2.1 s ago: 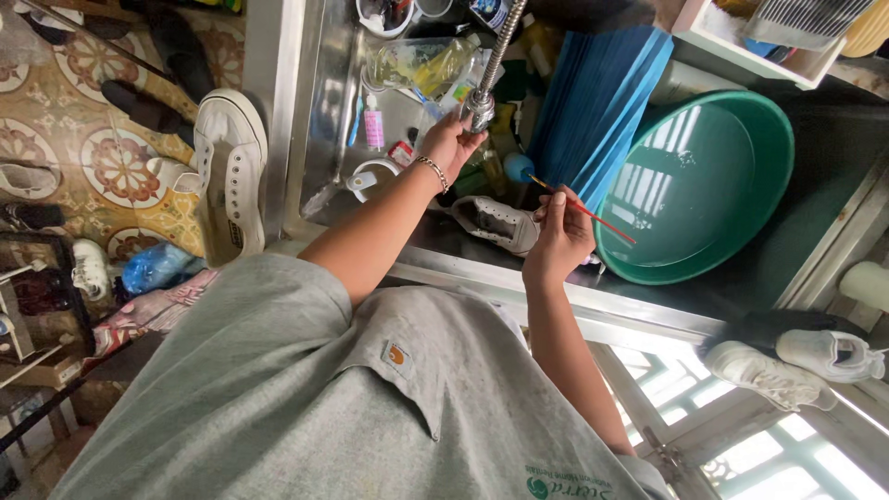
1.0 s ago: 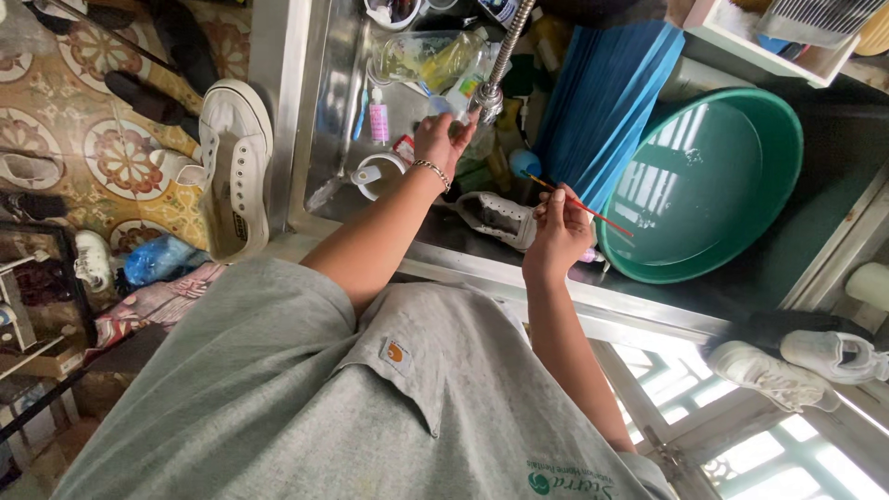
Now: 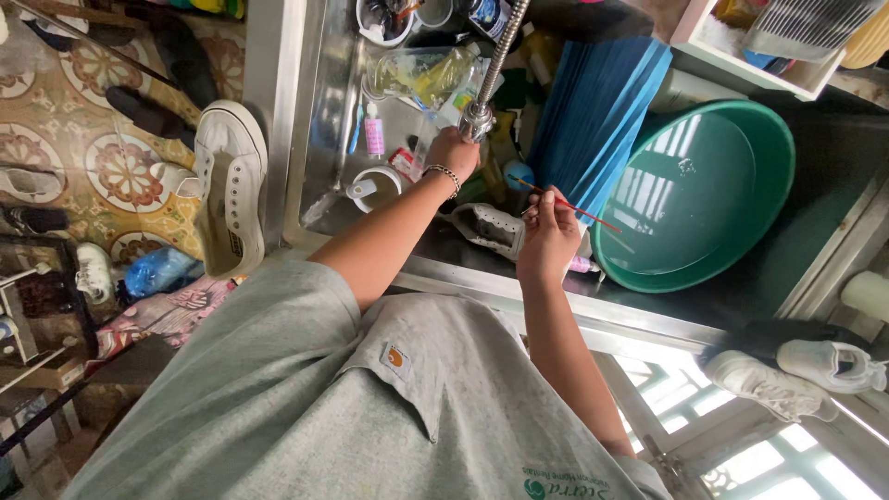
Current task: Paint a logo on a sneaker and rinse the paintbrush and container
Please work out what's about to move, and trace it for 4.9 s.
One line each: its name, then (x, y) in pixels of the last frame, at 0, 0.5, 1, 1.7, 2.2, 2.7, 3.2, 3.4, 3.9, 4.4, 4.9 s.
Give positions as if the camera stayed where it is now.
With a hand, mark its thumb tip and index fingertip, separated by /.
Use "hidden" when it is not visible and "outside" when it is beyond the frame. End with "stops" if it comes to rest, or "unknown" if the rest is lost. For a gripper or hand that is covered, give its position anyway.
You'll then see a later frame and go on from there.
thin red paintbrush: (567, 204) (524, 167) (518, 179) (530, 175) (532, 174) (532, 174) (532, 175) (530, 179) (543, 176) (547, 178) (566, 140)
small clear paint container: hidden hidden hidden hidden hidden hidden hidden hidden hidden (443, 149) (453, 48)
left hand: (476, 145)/(470, 154) (484, 151)/(476, 151) (470, 147)/(467, 153) (479, 140)/(474, 146) (482, 140)/(489, 141) (480, 140)/(486, 144) (487, 139)/(494, 146) (488, 143)/(495, 145) (473, 151)/(469, 134) (459, 155)/(445, 122) (466, 44)/(474, 25)
right hand: (550, 194)/(548, 190) (502, 156)/(499, 158) (499, 161)/(499, 157) (508, 162)/(509, 156) (514, 160)/(514, 156) (511, 161)/(512, 156) (511, 163)/(512, 158) (509, 164)/(508, 161) (530, 168)/(528, 165) (532, 170)/(531, 167) (543, 131)/(546, 124)

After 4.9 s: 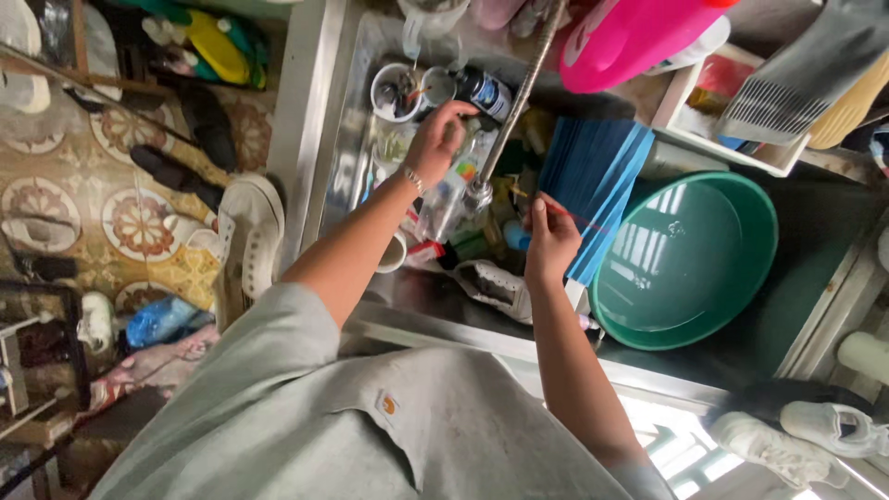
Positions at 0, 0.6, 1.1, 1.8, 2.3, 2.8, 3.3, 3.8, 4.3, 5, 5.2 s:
thin red paintbrush: (558, 210) (576, 290) (578, 305) (585, 360) (599, 399) (478, 381) outside outside outside outside outside
small clear paint container: (454, 132) hidden hidden (419, 214) (446, 363) outside outside outside outside outside outside
left hand: (466, 129)/(473, 113) (543, 53)/(554, 27) (560, 78)/(557, 37) (419, 226)/(428, 211) (458, 379)/(443, 347) outside outside outside outside outside outside
right hand: (537, 202)/(540, 195) (558, 277)/(558, 269) (559, 290)/(561, 282) (562, 341)/(564, 331) (574, 387)/(574, 372) (454, 386)/(450, 374) outside outside outside outside outside

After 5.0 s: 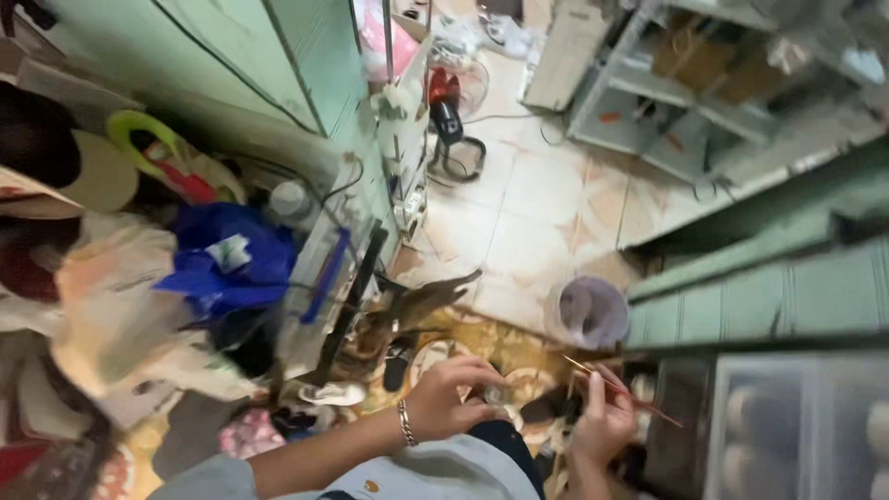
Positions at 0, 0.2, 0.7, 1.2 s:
thin red paintbrush: (621, 390) (624, 259) (631, 66) outside
small clear paint container: (495, 394) (525, 294) (543, 63) outside
left hand: (504, 413)/(506, 384) (543, 305)/(537, 283) (555, 61)/(537, 42) outside
right hand: (595, 372)/(598, 362) (618, 256)/(619, 251) (609, 62)/(607, 60) outside

